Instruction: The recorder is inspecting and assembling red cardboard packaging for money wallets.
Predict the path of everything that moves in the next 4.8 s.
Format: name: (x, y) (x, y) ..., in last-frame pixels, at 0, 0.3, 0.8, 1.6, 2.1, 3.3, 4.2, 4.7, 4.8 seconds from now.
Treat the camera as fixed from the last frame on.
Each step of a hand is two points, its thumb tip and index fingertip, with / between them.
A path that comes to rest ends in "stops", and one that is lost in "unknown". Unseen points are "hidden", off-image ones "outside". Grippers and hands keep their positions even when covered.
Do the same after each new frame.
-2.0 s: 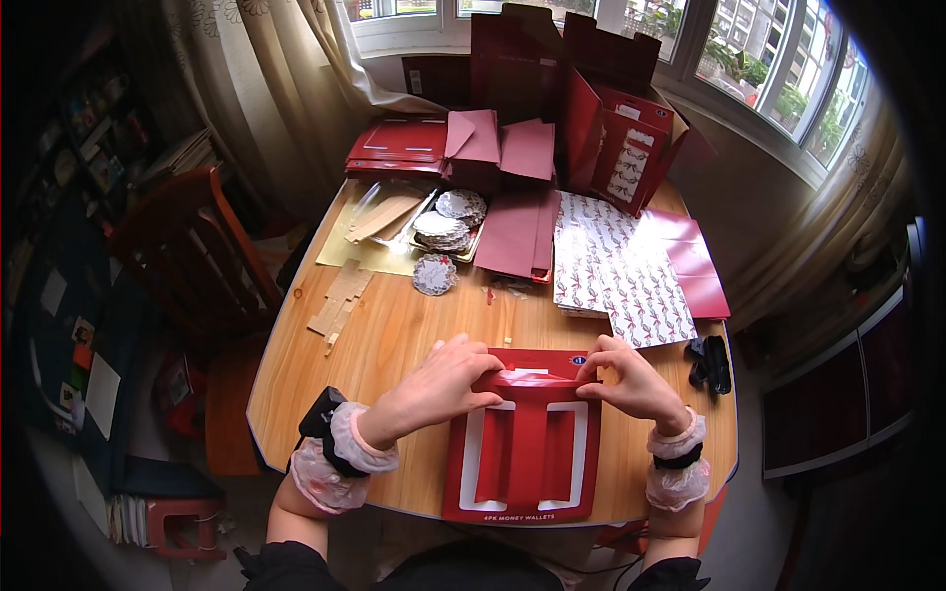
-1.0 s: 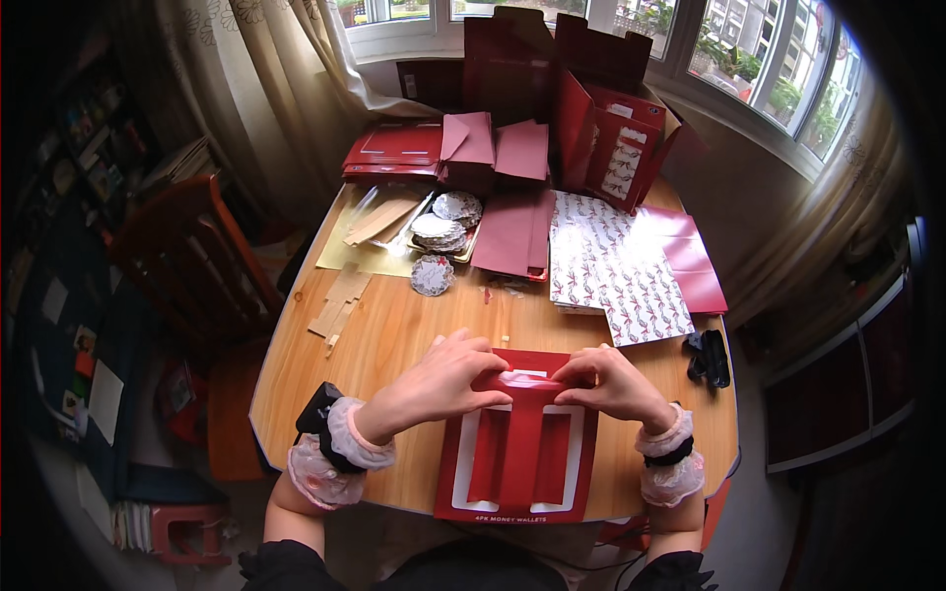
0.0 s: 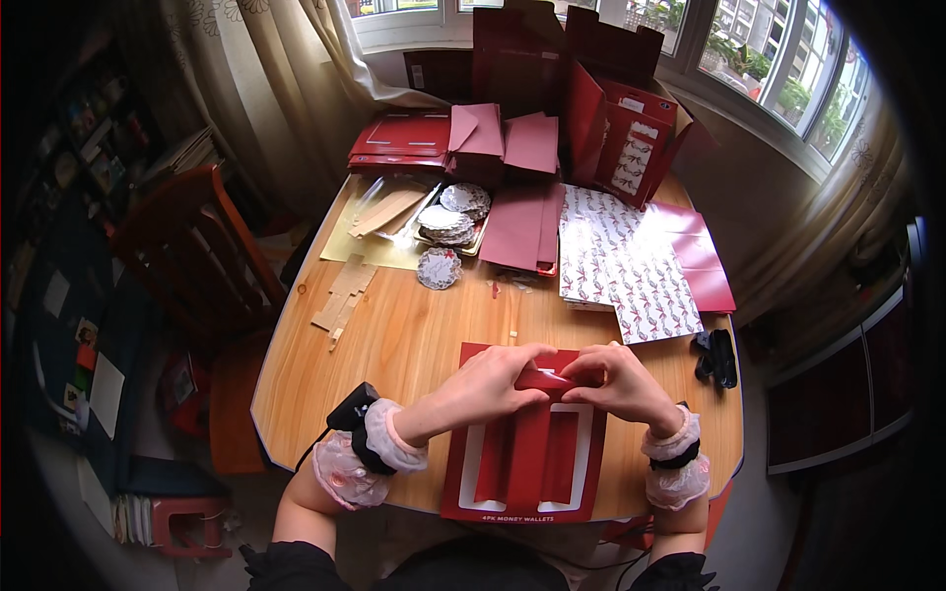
red cardboard money wallet package: (526, 437) (524, 437) (524, 437) (526, 438) (533, 439) (536, 452) (537, 459) (536, 454) (539, 449)
left hand: (543, 394)/(549, 358) (549, 396)/(559, 364) (545, 404)/(549, 378) (539, 400)/(533, 384) (511, 406)/(505, 376) (527, 419)/(528, 392) (526, 422)/(526, 403) (522, 414)/(525, 386) (510, 409)/(512, 375)
right hand: (567, 398)/(566, 378) (568, 398)/(565, 379) (565, 401)/(565, 386) (554, 402)/(558, 387) (559, 401)/(564, 388) (559, 410)/(562, 396) (558, 416)/(558, 403) (555, 412)/(552, 403) (560, 406)/(558, 396)

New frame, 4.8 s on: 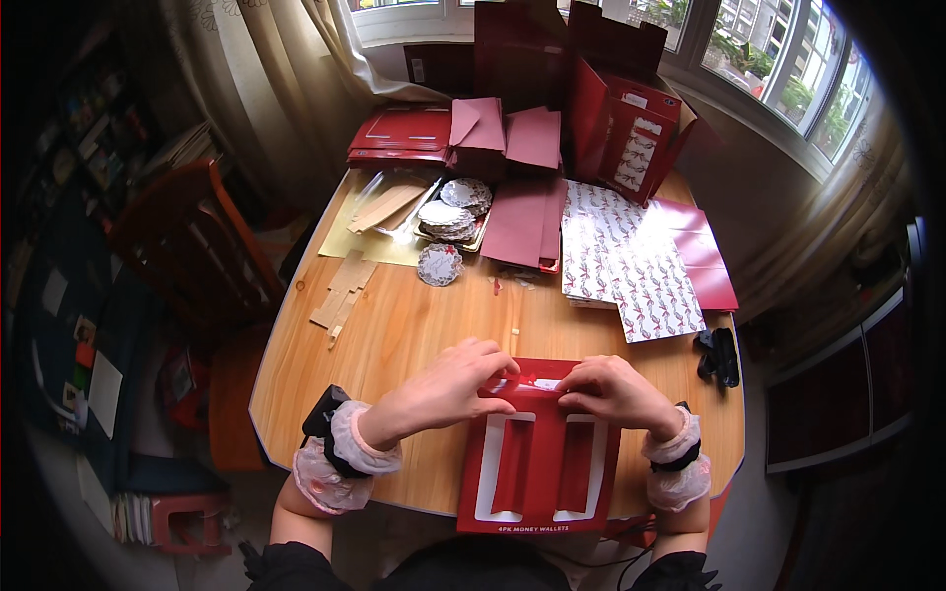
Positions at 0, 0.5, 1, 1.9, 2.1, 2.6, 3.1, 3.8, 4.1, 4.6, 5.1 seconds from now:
left hand: (513, 407)/(515, 373) (520, 412)/(520, 383) (521, 415)/(519, 388) (513, 385)/(520, 372) (522, 397)/(522, 383) (526, 425)/(522, 400) (525, 432)/(519, 409) (518, 422)/(517, 387) (519, 416)/(523, 385) (519, 418)/(524, 389) (514, 417)/(514, 385)
right hand: (563, 405)/(561, 394) (567, 402)/(566, 392) (564, 407)/(564, 396) (554, 412)/(557, 400) (551, 418)/(555, 404) (548, 420)/(550, 405) (545, 423)/(550, 410) (556, 411)/(560, 400) (557, 407)/(561, 397) (545, 414)/(548, 404) (550, 411)/(552, 402)

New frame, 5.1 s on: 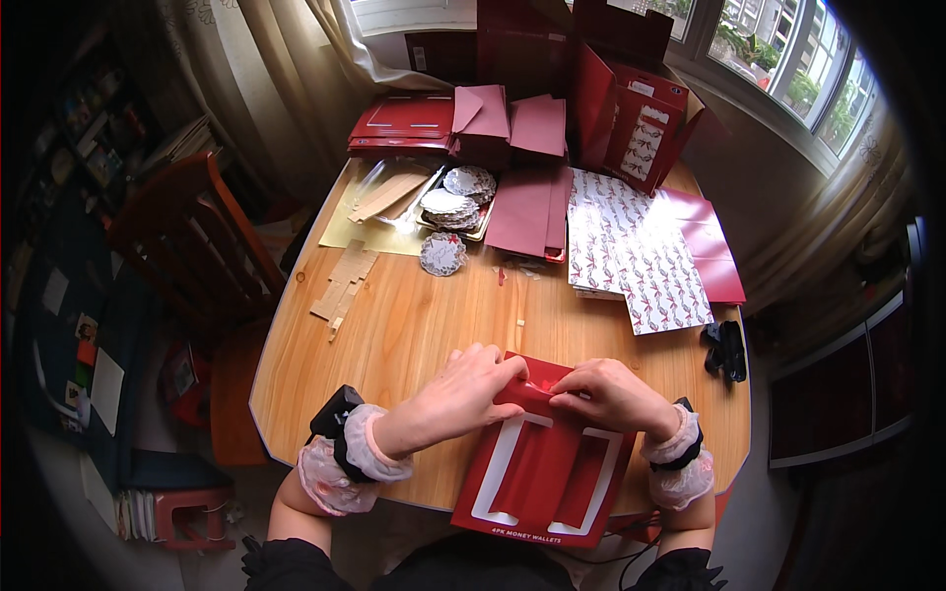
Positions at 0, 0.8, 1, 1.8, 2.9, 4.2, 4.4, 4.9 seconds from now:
left hand: (518, 411)/(518, 379) (516, 417)/(509, 393) (515, 421)/(509, 395) (532, 417)/(528, 402) (495, 389)/(503, 378) (490, 385)/(496, 371) (486, 378)/(492, 365) (526, 405)/(530, 381)

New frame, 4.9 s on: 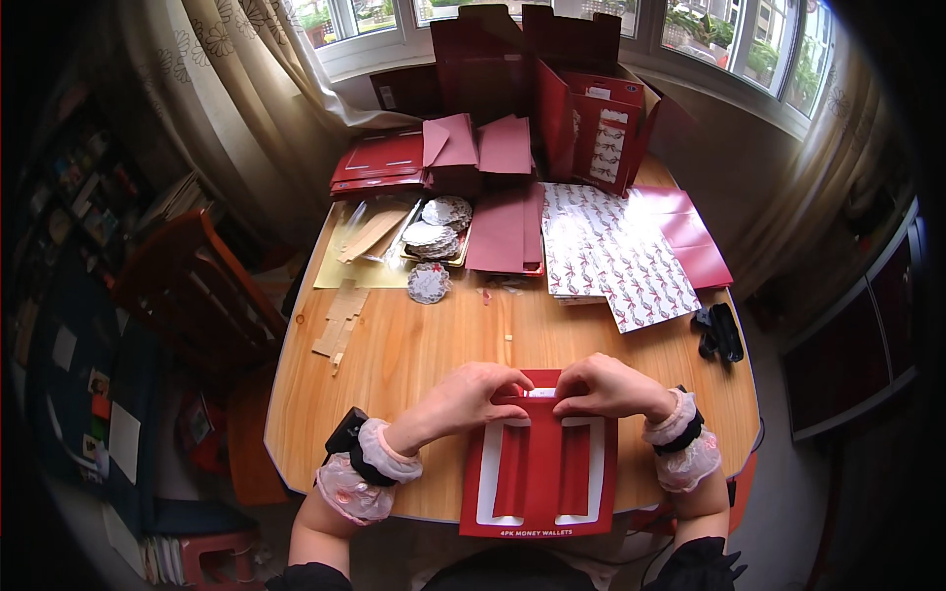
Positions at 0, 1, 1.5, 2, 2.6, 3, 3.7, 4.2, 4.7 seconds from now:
red cardboard money wallet package: (541, 455) (526, 452) (525, 451) (524, 449) (522, 450) (520, 414) (528, 341) (536, 327) (541, 321)
left hand: (524, 415)/(525, 391) (506, 409)/(510, 390) (505, 408)/(507, 389) (501, 408)/(505, 388) (502, 405)/(507, 387) (491, 375)/(496, 350) (483, 374)/(497, 343) (440, 319)/(403, 295) (459, 319)/(439, 299)
right hand: (559, 412)/(563, 400) (583, 411)/(576, 397) (585, 400)/(574, 390) (593, 383)/(585, 376) (585, 387)/(578, 380) (607, 313)/(613, 307) (609, 334)/(629, 316) (621, 321)/(635, 300) (626, 318)/(641, 296)

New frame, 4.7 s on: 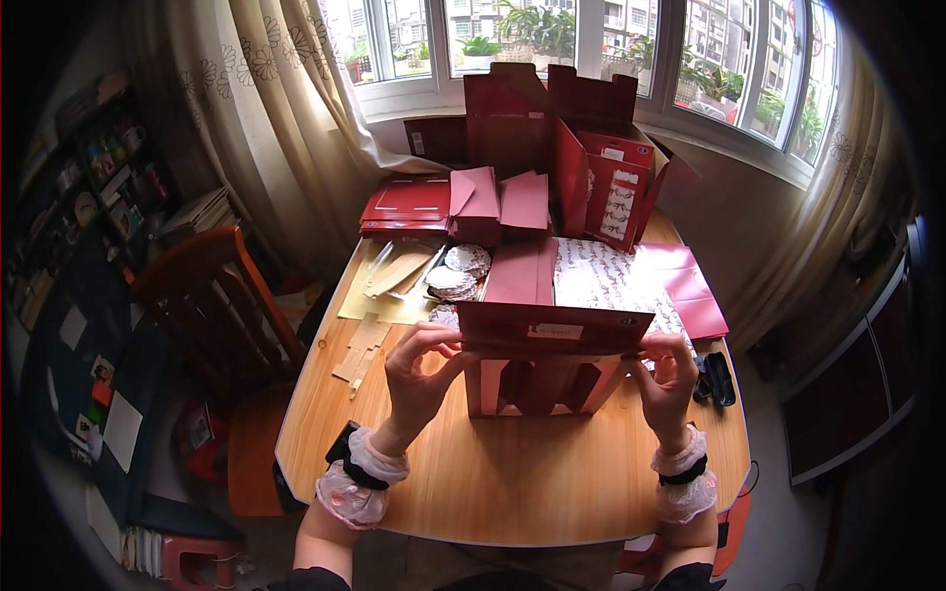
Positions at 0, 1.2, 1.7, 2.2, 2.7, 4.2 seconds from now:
red cardboard money wallet package: (548, 362) (552, 374) (551, 380) (551, 383) (550, 386) (539, 388)
left hand: (475, 355)/(460, 336) (478, 366)/(472, 353) (478, 369)/(472, 361) (478, 371)/(464, 365) (473, 372)/(442, 343) (483, 373)/(467, 352)
right hand: (625, 362)/(639, 343) (632, 363)/(636, 360) (628, 369)/(640, 372) (624, 373)/(639, 375) (623, 375)/(652, 354) (611, 382)/(616, 375)

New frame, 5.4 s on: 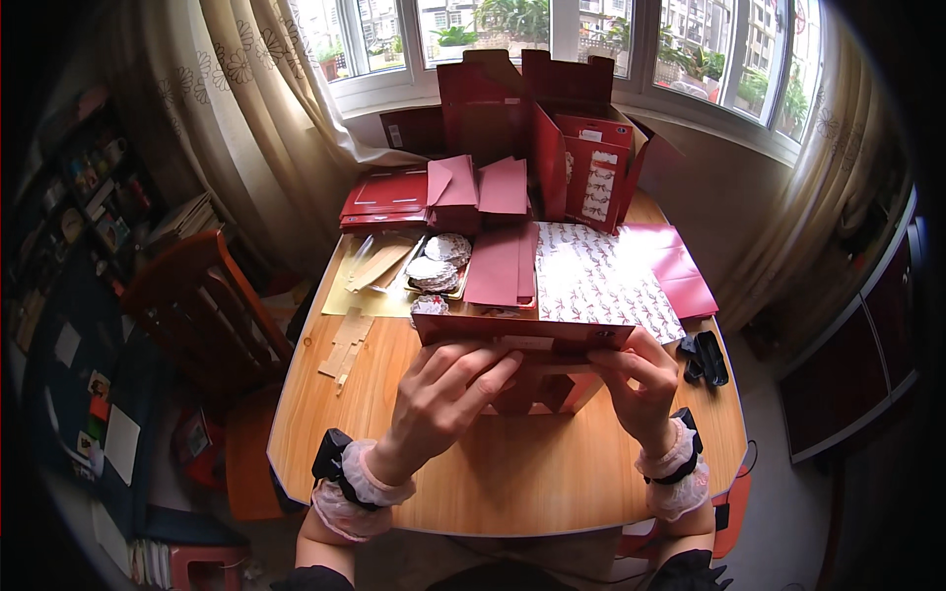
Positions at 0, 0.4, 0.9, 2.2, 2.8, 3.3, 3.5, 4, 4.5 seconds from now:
left hand: (498, 383)/(510, 355) (497, 394)/(521, 347) (512, 388)/(539, 357) (403, 325)/(403, 317) (423, 338)/(419, 336) (430, 337)/(429, 329) (431, 338)/(429, 327) (415, 335)/(429, 327) (429, 339)/(455, 328)

